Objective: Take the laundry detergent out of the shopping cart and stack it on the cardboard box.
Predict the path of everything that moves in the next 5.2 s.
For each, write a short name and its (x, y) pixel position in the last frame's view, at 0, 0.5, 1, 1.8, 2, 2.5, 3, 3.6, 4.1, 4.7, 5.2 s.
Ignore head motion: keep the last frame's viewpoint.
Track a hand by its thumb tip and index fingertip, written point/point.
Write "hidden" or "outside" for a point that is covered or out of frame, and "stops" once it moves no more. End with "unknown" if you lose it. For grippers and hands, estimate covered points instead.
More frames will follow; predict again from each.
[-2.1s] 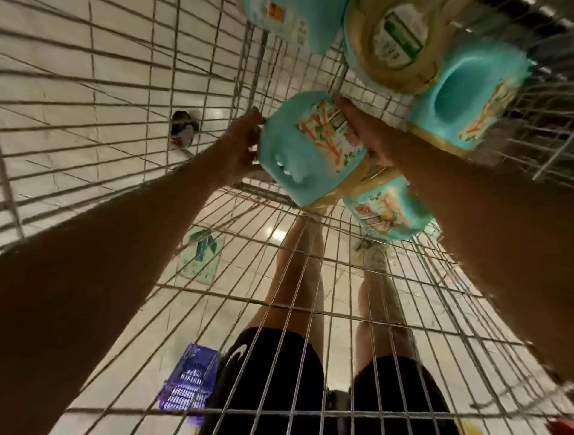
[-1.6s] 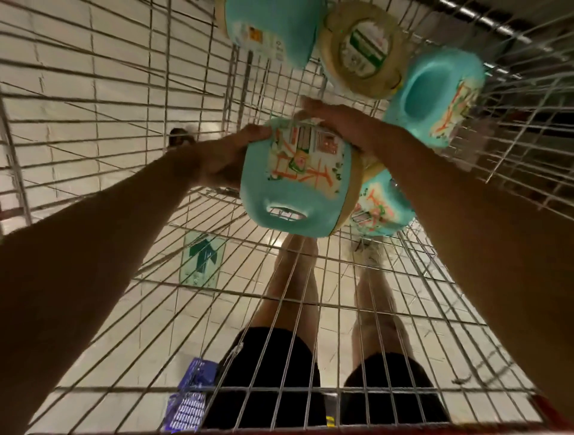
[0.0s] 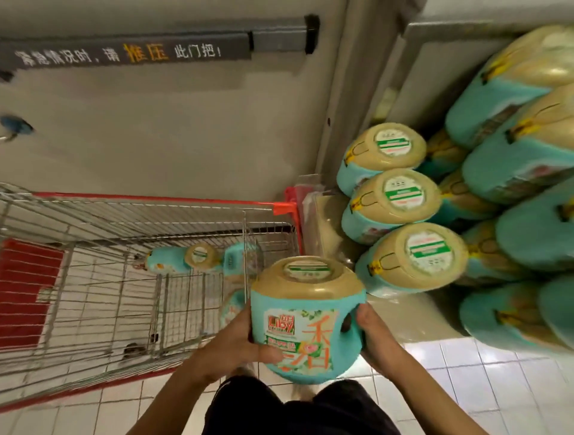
teal detergent jug with gold lid: (308, 318) (389, 335) (410, 325) (416, 323) stops
teal detergent jug with gold lid: (202, 257) (202, 257) (202, 257) (202, 257) (202, 257) (202, 257) (202, 257) (199, 254) (193, 255) (164, 253) (117, 246)
left hand: (284, 357)/(278, 304) (373, 381)/(352, 302) (394, 366)/(381, 297) (320, 338)/(320, 325) (257, 341)/(258, 332) (149, 344)/(149, 335) (151, 299)/(152, 296) (180, 267)/(185, 263) (172, 257)/(184, 260) (147, 254)/(169, 259) (101, 255)/(124, 270)
right hand: (344, 305)/(325, 301) (425, 357)/(412, 321) (450, 355)/(437, 332) (347, 371)/(337, 368) (323, 366)/(311, 366) (208, 325)/(199, 327) (185, 282)/(181, 285) (201, 272)/(213, 246) (190, 269)/(205, 246) (152, 247)/(174, 239) (140, 208)/(152, 223)

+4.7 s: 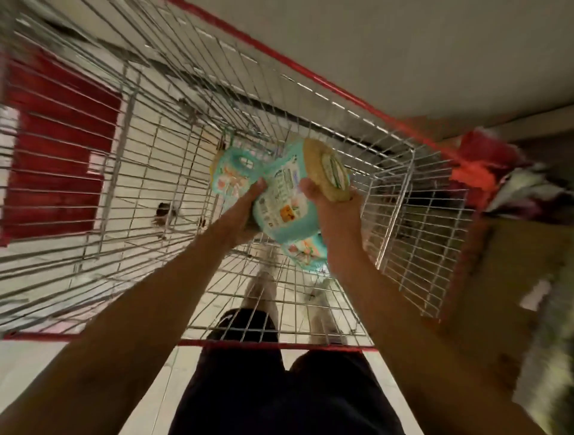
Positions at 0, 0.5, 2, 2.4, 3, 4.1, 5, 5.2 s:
teal detergent jug with gold lid: (300, 190) (345, 257) outside hidden outside hidden hidden hidden
left hand: (274, 180)/(288, 188) (320, 273)/(336, 298) outside outside outside (217, 213)/(219, 213) (205, 175)/(226, 177) (206, 174)/(225, 178)
right hand: (299, 183)/(327, 177) (441, 200)/(369, 185) unknown

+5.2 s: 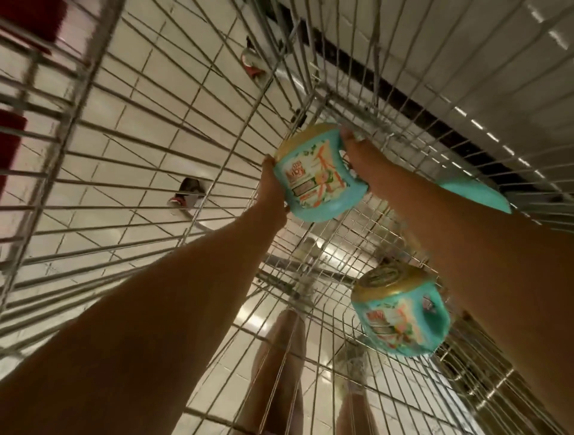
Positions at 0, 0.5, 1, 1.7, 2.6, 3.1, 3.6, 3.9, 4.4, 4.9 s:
teal detergent jug with gold lid: (318, 173) (377, 247) hidden hidden hidden hidden hidden hidden hidden hidden
teal detergent jug with gold lid: (475, 196) (475, 196) (475, 196) (475, 196) (475, 196) (475, 196) (475, 196) (475, 196) (453, 227) (431, 222)
left hand: (271, 158)/(300, 172) (319, 182)/(371, 237) unknown
right hand: (342, 126)/(343, 147) (496, 191)/(428, 224) unknown

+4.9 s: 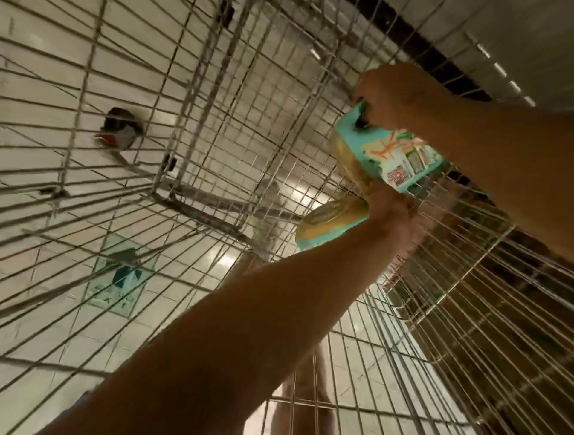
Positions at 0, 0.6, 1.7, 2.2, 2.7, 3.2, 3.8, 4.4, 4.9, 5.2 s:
teal detergent jug with gold lid: (387, 151) (322, 102) outside hidden hidden hidden hidden hidden hidden hidden
right hand: (367, 118)/(361, 100) (345, 134)/(354, 112) unknown

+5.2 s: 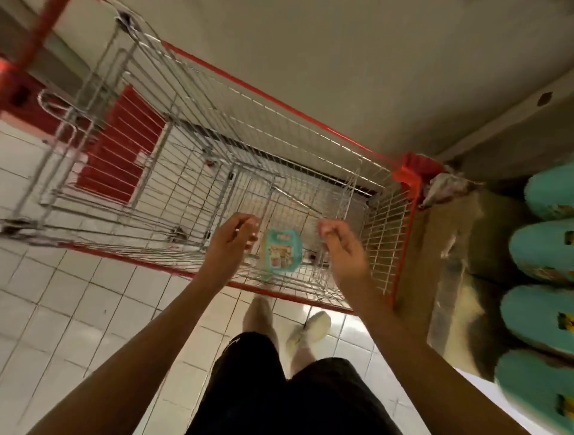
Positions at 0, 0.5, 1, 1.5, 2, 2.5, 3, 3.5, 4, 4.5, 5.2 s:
teal detergent jug with gold lid: (281, 251) (281, 251) (280, 245) (280, 234) (279, 234) (277, 213) (326, 226) (460, 298) outside outside outside
left hand: (250, 223)/(258, 227) (256, 240)/(256, 250) (261, 250)/(265, 258) (251, 230)/(257, 238) (259, 218)/(271, 230) (252, 194)/(272, 209) (293, 180)/(313, 204) (426, 227)/(438, 252) outside outside outside
right hand: (325, 233)/(317, 233) (279, 213)/(280, 218) (269, 237)/(279, 231) (280, 214)/(289, 228) (297, 219)/(288, 233) (304, 198)/(286, 213) (377, 211)/(345, 214) (547, 279)/(488, 277) outside outside outside

